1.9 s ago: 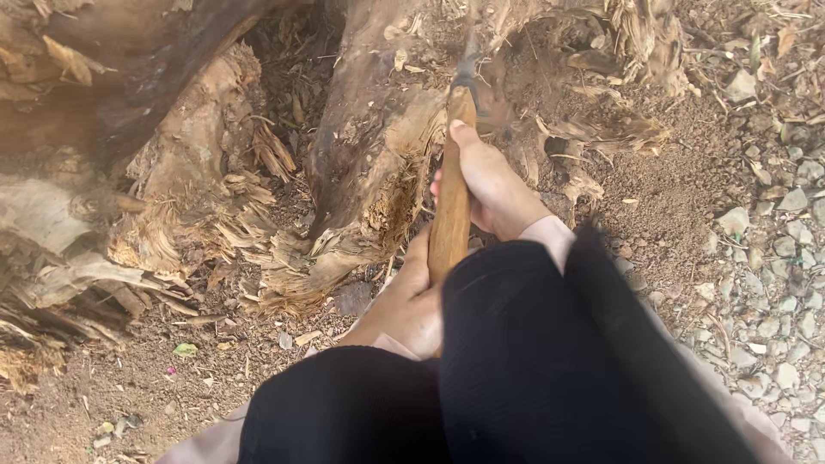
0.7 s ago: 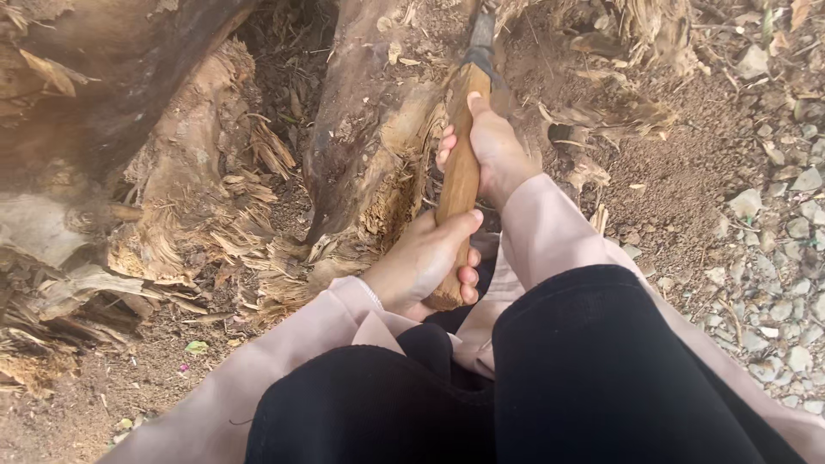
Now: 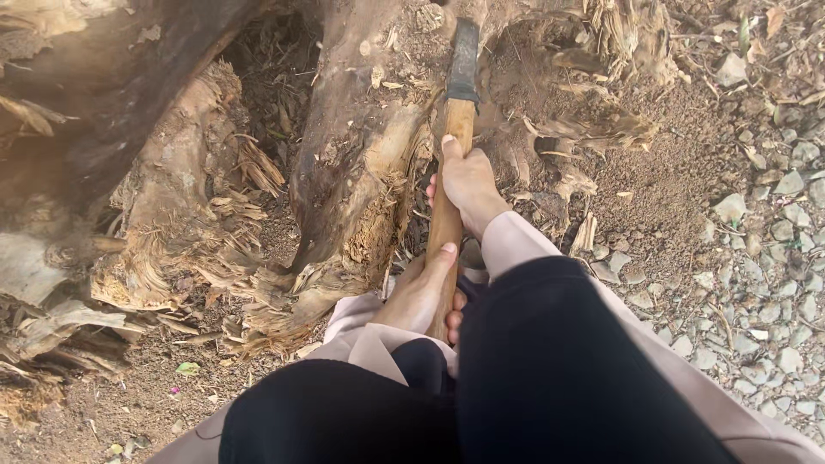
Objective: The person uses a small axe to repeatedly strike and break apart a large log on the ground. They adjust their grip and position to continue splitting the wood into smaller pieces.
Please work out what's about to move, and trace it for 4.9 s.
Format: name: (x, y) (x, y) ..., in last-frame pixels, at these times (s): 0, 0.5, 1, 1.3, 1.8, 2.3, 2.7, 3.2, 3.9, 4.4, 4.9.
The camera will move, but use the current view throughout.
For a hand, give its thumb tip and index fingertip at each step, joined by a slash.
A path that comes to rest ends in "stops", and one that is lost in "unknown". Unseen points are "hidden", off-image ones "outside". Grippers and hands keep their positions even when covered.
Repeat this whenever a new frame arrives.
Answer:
small wooden-handled axe: (451, 174) (470, 99) (471, 161) (456, 174) (462, 160) (466, 158) (483, 87) (489, 63) (521, 49) (513, 52) (514, 29)
left hand: (449, 243)/(457, 262) (484, 128)/(485, 160) (469, 220)/(477, 244) (454, 238)/(459, 262) (463, 212)/(468, 240) (476, 218)/(479, 238) (494, 117)/(504, 147) (506, 76)/(522, 108) (526, 86)/(556, 121) (541, 85)/(567, 115) (574, 3)/(580, 32)
right hand: (448, 135)/(446, 159) (472, 53)/(457, 78) (473, 109)/(469, 130) (460, 130)/(454, 152) (469, 106)/(456, 133) (470, 112)/(459, 140) (481, 46)/(470, 70) (486, 33)/(477, 55) (495, 27)/(520, 21) (490, 37)/(503, 36) (485, 20)/(481, 40)

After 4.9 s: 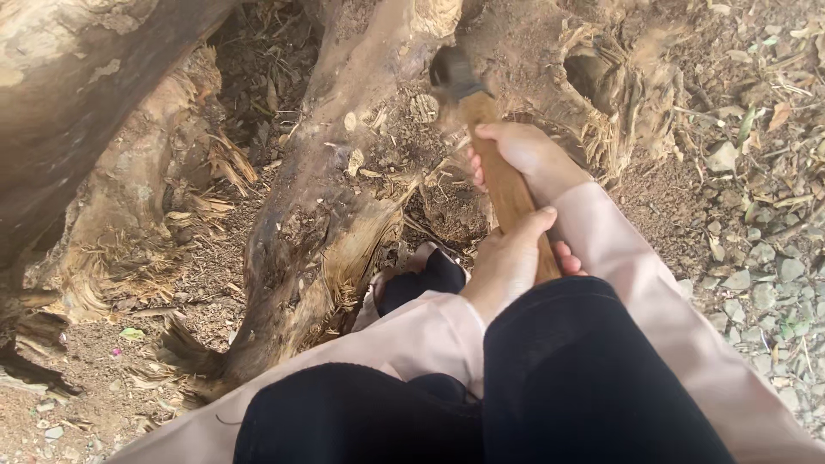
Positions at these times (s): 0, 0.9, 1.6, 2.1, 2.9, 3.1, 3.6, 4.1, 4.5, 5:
small wooden-handled axe: (500, 168) (493, 183) (475, 132) (501, 154) (464, 199) (458, 204) (490, 161) (510, 122) (502, 130) (523, 139)
left hand: (551, 200)/(551, 225) (507, 197)/(515, 241) (489, 89)/(503, 103) (508, 151)/(518, 178) (490, 235)/(501, 276) (471, 195)/(493, 229) (490, 170)/(512, 203) (509, 107)/(534, 141) (500, 134)/(529, 167) (526, 164)/(547, 183)
right hand: (480, 129)/(473, 141) (493, 113)/(475, 126) (489, 80)/(472, 94) (496, 88)/(478, 97) (474, 155)/(460, 164) (473, 134)/(457, 144) (493, 115)/(478, 126) (497, 69)/(490, 82) (487, 77)/(476, 88) (503, 91)/(532, 77)

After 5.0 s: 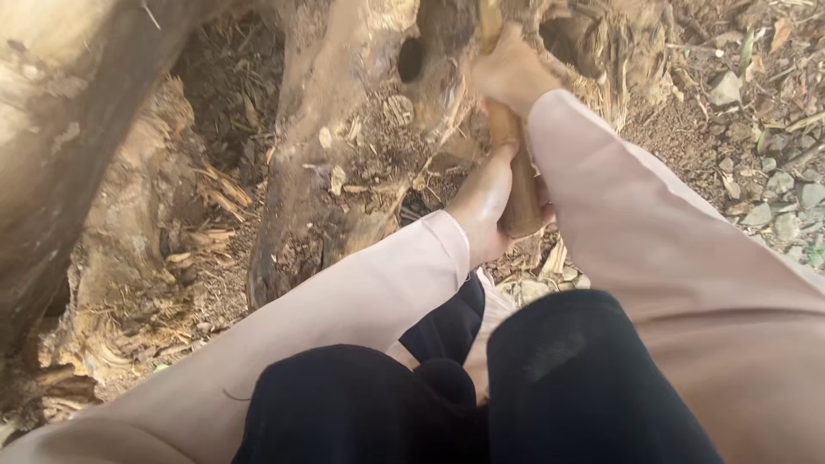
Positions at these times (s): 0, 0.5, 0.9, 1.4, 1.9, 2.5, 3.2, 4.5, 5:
small wooden-handled axe: (504, 116) (505, 150) (496, 170) (446, 195) (455, 196) (455, 146) (492, 95) (478, 176) (496, 219)
left hand: (510, 143)/(536, 159) (535, 195)/(556, 214) (539, 225)/(531, 234) (484, 202)/(486, 243) (465, 212)/(489, 257) (455, 114)/(483, 143) (483, 75)/(509, 92) (479, 221)/(502, 250) (501, 260)/(528, 296)
right hand: (475, 67)/(503, 46) (475, 109)/(491, 75) (489, 100)/(465, 115) (459, 101)/(433, 120) (461, 100)/(439, 123) (448, 57)/(420, 70) (463, 45)/(445, 68) (467, 119)/(462, 117) (512, 146)/(483, 162)

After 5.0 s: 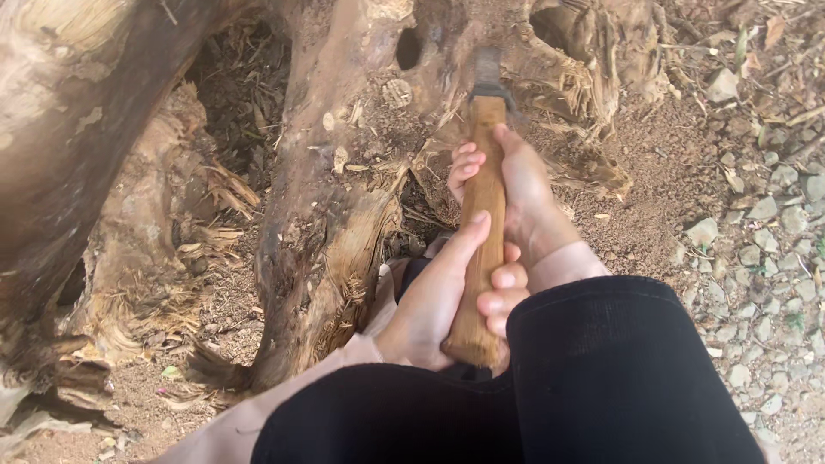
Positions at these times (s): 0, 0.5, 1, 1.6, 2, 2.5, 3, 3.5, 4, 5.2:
small wooden-handled axe: (483, 191) (488, 142) (520, 153) (497, 134) (498, 132) (513, 75) (523, 83) (477, 140) (494, 150) (472, 80)
left hand: (484, 221)/(512, 256) (488, 158)/(518, 202) (523, 179)/(553, 223) (492, 166)/(531, 213) (496, 160)/(534, 207) (497, 64)/(538, 106) (510, 80)/(558, 123) (488, 160)/(527, 184) (515, 167)/(542, 195) (451, 32)/(490, 34)
right hand: (499, 127)/(472, 142) (489, 98)/(469, 118) (499, 98)/(478, 119) (490, 81)/(474, 108) (475, 69)/(463, 100) (485, 12)/(487, 34) (499, 19)/(493, 29) (440, 120)/(444, 78) (458, 114)/(461, 98) (476, 36)/(456, 53)

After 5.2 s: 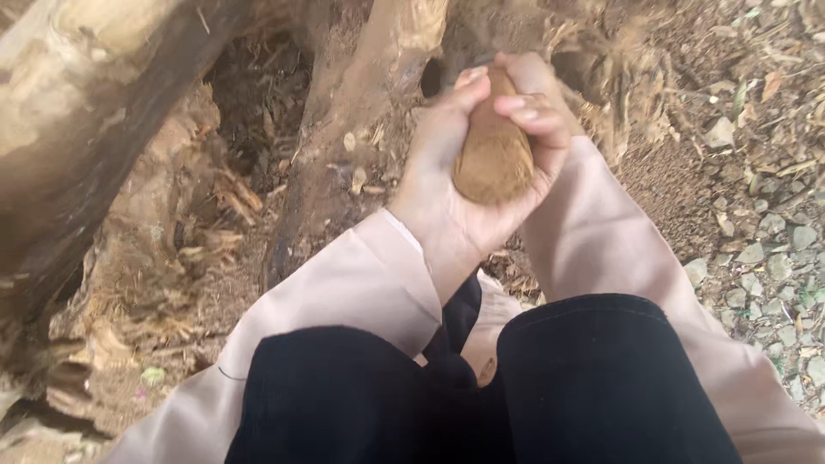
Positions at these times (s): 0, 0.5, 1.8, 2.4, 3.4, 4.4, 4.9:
small wooden-handled axe: (491, 122) (517, 134) (467, 122) (482, 128) (493, 163) (471, 191) (503, 189)
left hand: (484, 87)/(522, 94) (508, 119)/(541, 139) (455, 72)/(485, 76) (470, 100)/(498, 103) (499, 179)/(523, 206) (494, 250)/(485, 266) (536, 255)/(525, 274)
right hand: (494, 76)/(474, 90) (501, 78)/(480, 94) (497, 102)/(495, 73) (457, 61)/(435, 72) (473, 91)/(459, 113) (489, 134)/(462, 148) (509, 138)/(487, 153)

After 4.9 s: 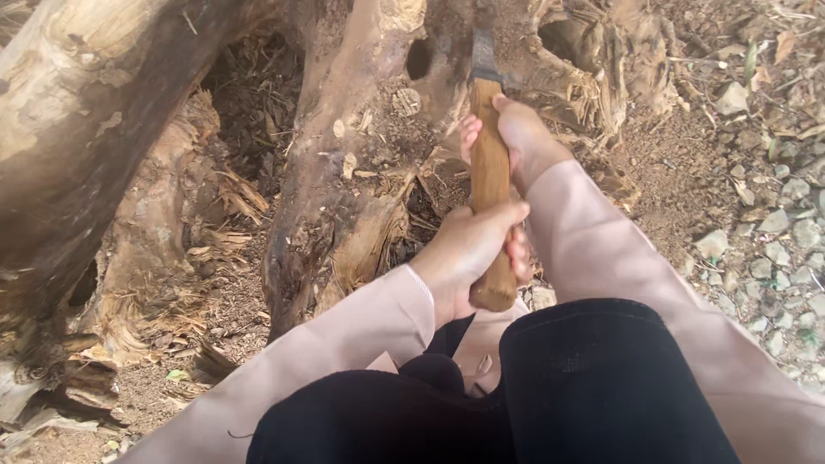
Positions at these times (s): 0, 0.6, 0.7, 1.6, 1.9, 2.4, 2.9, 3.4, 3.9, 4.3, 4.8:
small wooden-handled axe: (490, 161) (516, 179) (519, 180) (486, 168) (484, 166) (512, 188) (515, 196) (510, 170) (500, 173) (494, 139) (482, 147)
left hand: (523, 223)/(513, 242) (523, 208)/(540, 244) (513, 209)/(535, 256) (490, 189)/(520, 234) (494, 179)/(516, 222) (535, 262)/(536, 284) (544, 266)/(536, 286) (525, 196)/(536, 238) (499, 194)/(532, 238) (486, 141)/(521, 181) (470, 156)/(511, 186)
right hand: (497, 111)/(475, 128) (498, 109)/(502, 107) (503, 125)/(519, 113) (464, 124)/(482, 99) (470, 118)/(489, 103) (514, 144)/(498, 157) (512, 135)/(495, 154) (508, 105)/(503, 130) (486, 132)/(512, 111) (469, 110)/(491, 72) (459, 122)/(479, 65)

